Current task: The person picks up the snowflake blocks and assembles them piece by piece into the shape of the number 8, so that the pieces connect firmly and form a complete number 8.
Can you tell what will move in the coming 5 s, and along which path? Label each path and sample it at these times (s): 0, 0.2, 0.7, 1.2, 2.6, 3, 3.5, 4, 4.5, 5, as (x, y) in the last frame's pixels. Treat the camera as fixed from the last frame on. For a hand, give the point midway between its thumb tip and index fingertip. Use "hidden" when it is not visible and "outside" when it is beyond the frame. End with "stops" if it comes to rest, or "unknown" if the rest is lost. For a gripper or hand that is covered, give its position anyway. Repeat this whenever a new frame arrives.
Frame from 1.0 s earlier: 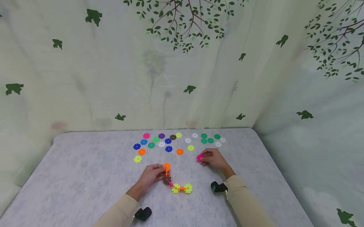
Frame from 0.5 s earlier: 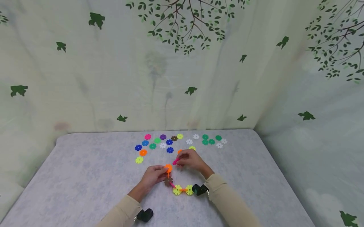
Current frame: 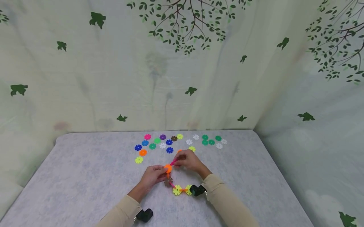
pink snowflake block: (173, 162) (173, 163) (172, 165) (173, 165) (168, 168) stops
yellow snowflake block: (192, 149) (192, 149) (192, 149) (192, 149) (192, 150) (186, 154) (174, 161) (171, 164) stops
right hand: (168, 162) (168, 163) (167, 165) (167, 165) (187, 150) (180, 152) (168, 159) (166, 160) stops

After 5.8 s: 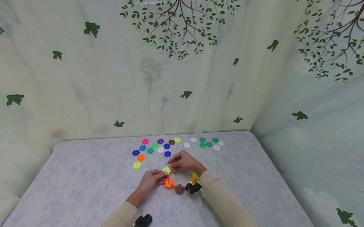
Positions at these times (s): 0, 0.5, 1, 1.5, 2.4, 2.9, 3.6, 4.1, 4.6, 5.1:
yellow snowflake block: (167, 170) (166, 170) (166, 170) (166, 169) (166, 172) (166, 172) (165, 177) stops
orange snowflake block: hidden (178, 156) (177, 160) (171, 163) (169, 166) (169, 167) (168, 170) stops
white snowflake block: (217, 148) (217, 148) (217, 148) (217, 148) (217, 148) (217, 148) (217, 148) (217, 148) (217, 148) (198, 150)
right hand: (165, 164) (174, 155) (172, 159) (167, 163) (164, 165) (164, 166) (169, 163) (209, 148) (212, 148) (193, 149)

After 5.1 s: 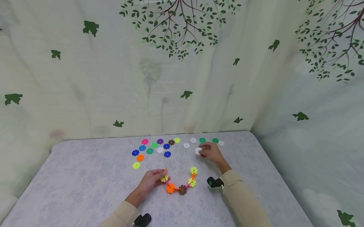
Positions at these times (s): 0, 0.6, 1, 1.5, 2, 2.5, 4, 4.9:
orange snowflake block: (166, 170) (167, 171) (166, 171) (166, 172) (165, 172) hidden (166, 178) (167, 178)
white snowflake block: (198, 151) (170, 163) (169, 165) (167, 166) (166, 167) (166, 168) (165, 171) (166, 172)
green snowflake block: (202, 145) (202, 145) (202, 145) (202, 145) (202, 145) (202, 145) (202, 146) (172, 165)
right hand: (193, 150) (165, 161) (163, 162) (161, 163) (162, 165) (162, 166) (197, 147) (167, 165)

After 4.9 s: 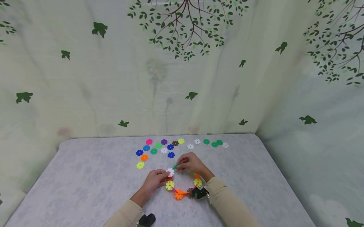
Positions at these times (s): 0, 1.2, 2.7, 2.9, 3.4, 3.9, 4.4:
white snowflake block: (170, 172) (170, 173) (167, 178) stops
green snowflake block: (176, 166) (174, 170) (171, 171) stops
white snowflake block: (226, 145) (226, 145) (226, 145) (225, 145) (207, 150) (182, 162) (174, 166)
right hand: (171, 166) (169, 169) (220, 145) (220, 145) (202, 148) (177, 159) (169, 163)

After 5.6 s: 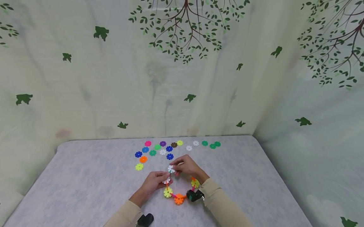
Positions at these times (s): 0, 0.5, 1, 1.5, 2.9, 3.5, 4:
green snowflake block: (217, 144) (217, 144) (217, 144) (217, 144) (176, 168) stops
right hand: (166, 166) (173, 161) (213, 146) (213, 145) (172, 169) (169, 169) (182, 159)

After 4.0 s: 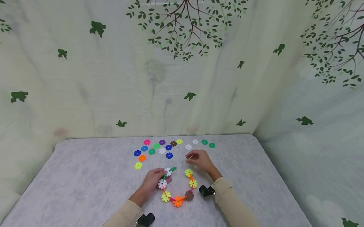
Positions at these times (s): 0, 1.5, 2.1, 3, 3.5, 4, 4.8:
green snowflake block: (212, 145) (199, 150) (177, 166) (174, 168) stops
right hand: (181, 158) (194, 150) (172, 163) (169, 164) stops

